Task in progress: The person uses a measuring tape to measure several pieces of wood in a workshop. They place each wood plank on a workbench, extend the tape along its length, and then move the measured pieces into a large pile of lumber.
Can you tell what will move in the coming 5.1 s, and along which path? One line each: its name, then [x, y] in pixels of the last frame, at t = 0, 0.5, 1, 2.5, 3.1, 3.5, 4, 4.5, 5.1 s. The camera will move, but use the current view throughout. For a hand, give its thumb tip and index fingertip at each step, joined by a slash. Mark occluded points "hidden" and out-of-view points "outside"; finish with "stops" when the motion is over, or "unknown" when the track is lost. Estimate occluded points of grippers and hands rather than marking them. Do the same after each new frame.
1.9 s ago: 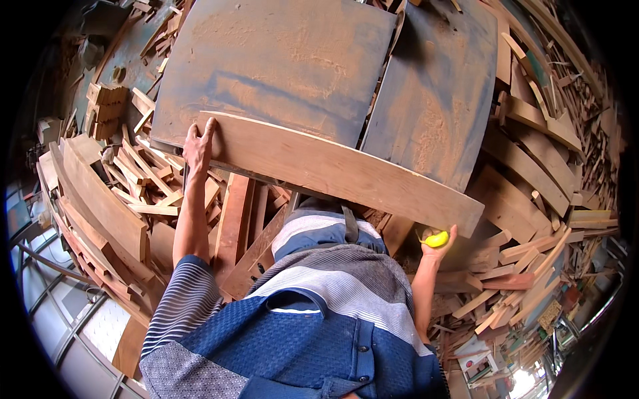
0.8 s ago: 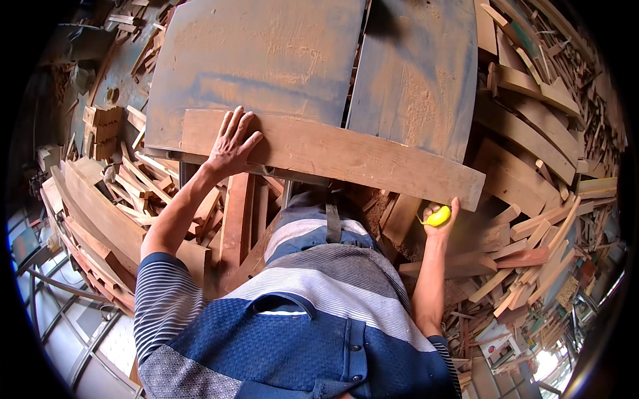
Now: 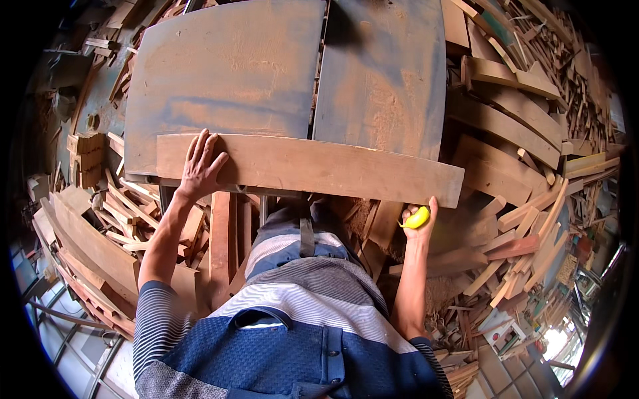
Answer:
long wooden plank: [308, 166] [307, 136] [314, 97] [317, 78] [324, 78] [310, 71] [300, 73] [312, 74] [320, 83]
yellow tape measure: [417, 217] [424, 197] [430, 160] [454, 143] [454, 143] [455, 147] [435, 154] [415, 138] [415, 138]
sliding metal saw table: [228, 75] [228, 59] [230, 33] [236, 18] [241, 19] [229, 22] stops
left hand: [225, 175]/[225, 153] [229, 153]/[229, 124] [233, 118]/[236, 85] [231, 99]/[234, 67] [230, 98]/[230, 64] [235, 97]/[236, 62] [248, 103]/[259, 61] [244, 96]/[255, 62] [249, 98]/[253, 66]
right hand: [436, 197]/[424, 198] [436, 166]/[424, 172] [440, 131]/[429, 137] [461, 124]/[467, 132] [460, 126]/[466, 135] [459, 122]/[465, 128] [451, 139]/[444, 145] [474, 136]/[471, 138] [462, 108]/[470, 118]

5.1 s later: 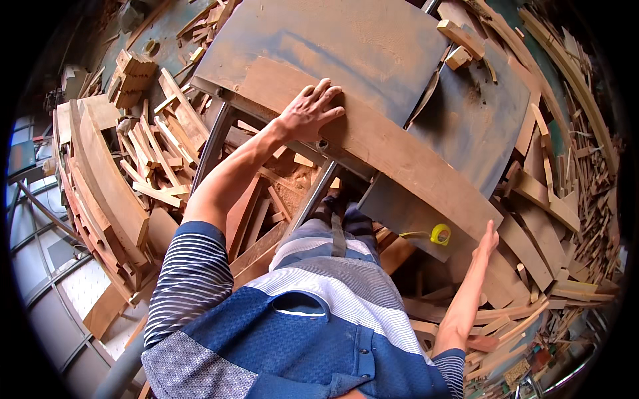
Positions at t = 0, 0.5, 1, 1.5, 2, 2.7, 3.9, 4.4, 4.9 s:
long wooden plank: [389, 149] [390, 148] [387, 144] [379, 141] [382, 138] stops
yellow tape measure: [440, 234] [440, 234] [440, 234] [440, 234] [440, 234] [442, 233] [390, 226] [377, 231] [351, 205]
left hand: [324, 135]/[342, 109] [324, 135]/[343, 108] [320, 134]/[341, 108] [315, 131]/[338, 106] [316, 129]/[340, 105] [314, 131]/[337, 104] [376, 212]/[384, 223] [390, 227]/[386, 222] [352, 217]/[356, 203]
right hand: [491, 219]/[493, 228] [491, 220]/[492, 227] [489, 221]/[491, 226] [487, 218]/[490, 224] [452, 213]/[480, 199] [440, 230]/[455, 230] [389, 238]/[397, 222] [391, 234]/[387, 231] [445, 242]/[443, 242]

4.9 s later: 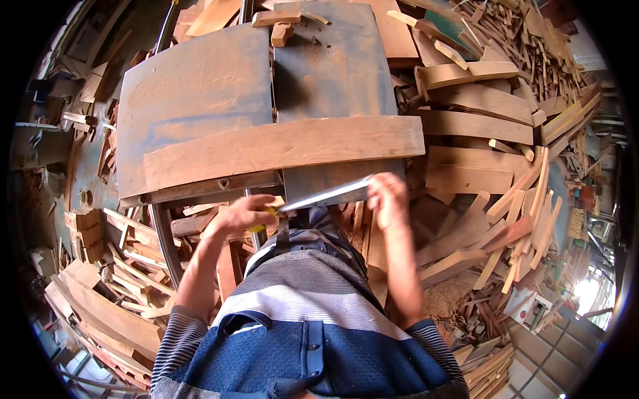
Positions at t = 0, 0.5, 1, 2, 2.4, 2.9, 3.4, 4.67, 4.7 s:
yellow tape measure: [266, 211] [213, 173] [217, 171] [316, 219] [359, 189] [352, 147] [349, 149] [376, 187] [374, 188]
left hand: [274, 219]/[276, 207] [226, 157]/[217, 164] [228, 154]/[220, 162] [224, 172]/[235, 181] [183, 157]/[193, 164] [201, 173]/[194, 173] [201, 174]/[193, 174] [224, 176]/[226, 144] [223, 177]/[224, 146]
right hand: [373, 179]/[373, 181] [430, 135]/[428, 140] [429, 133]/[430, 136] [304, 206]/[301, 202] [345, 168]/[349, 166] [341, 129]/[349, 130] [339, 131]/[347, 132] [381, 176]/[396, 170] [381, 175]/[397, 166]

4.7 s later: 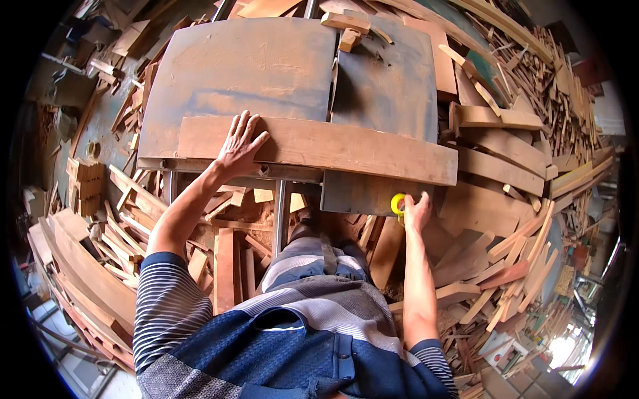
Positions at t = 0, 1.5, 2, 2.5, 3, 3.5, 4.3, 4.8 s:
long wooden plank: [319, 145] [318, 116] [318, 108] [320, 99] [320, 89] [321, 81] [321, 80] [319, 114]
sliding metal saw table: [243, 78] [240, 54] [243, 47] [247, 41] [250, 34] [251, 27] [252, 24] [246, 48]
left hand: [257, 165]/[268, 133] [258, 132]/[267, 101] [257, 121]/[267, 91] [259, 110]/[269, 79] [261, 102]/[272, 71] [262, 91]/[274, 60] [263, 89]/[274, 59] [256, 128]/[265, 98]
right hand: [408, 194]/[424, 189] [418, 147]/[411, 107] [418, 137]/[410, 98] [419, 126]/[410, 87] unknown

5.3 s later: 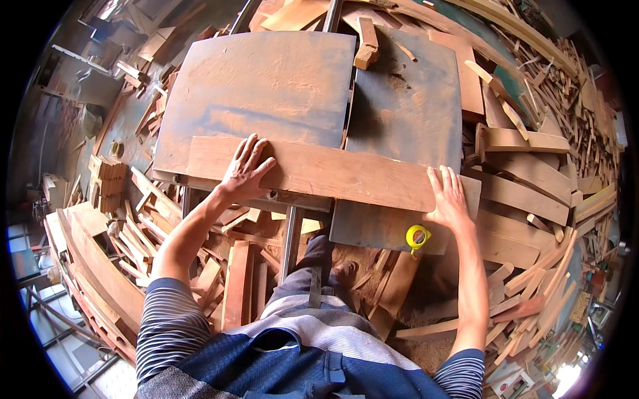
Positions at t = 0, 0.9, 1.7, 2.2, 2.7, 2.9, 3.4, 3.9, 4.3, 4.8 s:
long wooden plank: [333, 174] [332, 190] [331, 174] [332, 173] [333, 160] [331, 166] [332, 163] [332, 162] [334, 164] [336, 160]
left hand: [267, 189]/[272, 159] [214, 143]/[205, 153] [195, 150]/[194, 158] [205, 139]/[197, 152] [205, 132]/[197, 148] [205, 138]/[197, 153] [262, 183]/[272, 137] [265, 174]/[278, 138] stops
right hand: [430, 214]/[433, 168] [478, 194]/[476, 200] [490, 203]/[483, 203] [477, 201]/[478, 201] [480, 194]/[481, 192] [476, 199]/[477, 196] [459, 199]/[479, 183] [426, 206]/[434, 164] [424, 206]/[424, 158] [428, 198]/[424, 154]

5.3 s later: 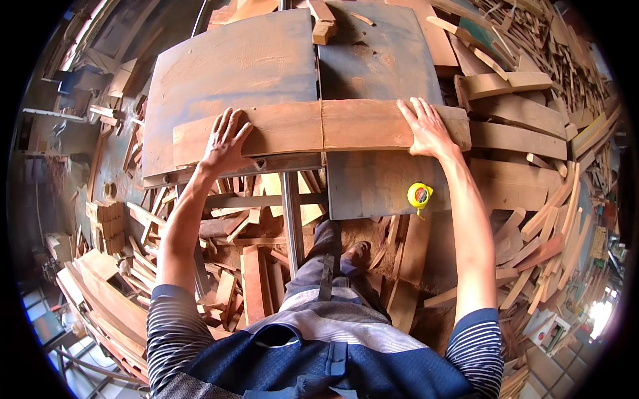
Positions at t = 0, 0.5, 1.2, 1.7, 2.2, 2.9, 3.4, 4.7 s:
long wooden plank: [318, 126] [317, 125] [317, 126] [317, 119] [313, 105] [311, 96] [311, 92] [304, 78]
sliding metal saw table: [234, 72] [232, 72] [233, 71] [231, 67] [231, 61] [230, 55] [231, 52] [229, 43]
left hand: [246, 157]/[250, 124] [246, 158]/[249, 123] [247, 159]/[249, 122] [246, 150]/[250, 116] [245, 136]/[252, 101] [248, 128]/[251, 92] [247, 123]/[253, 87] [246, 107]/[252, 72]

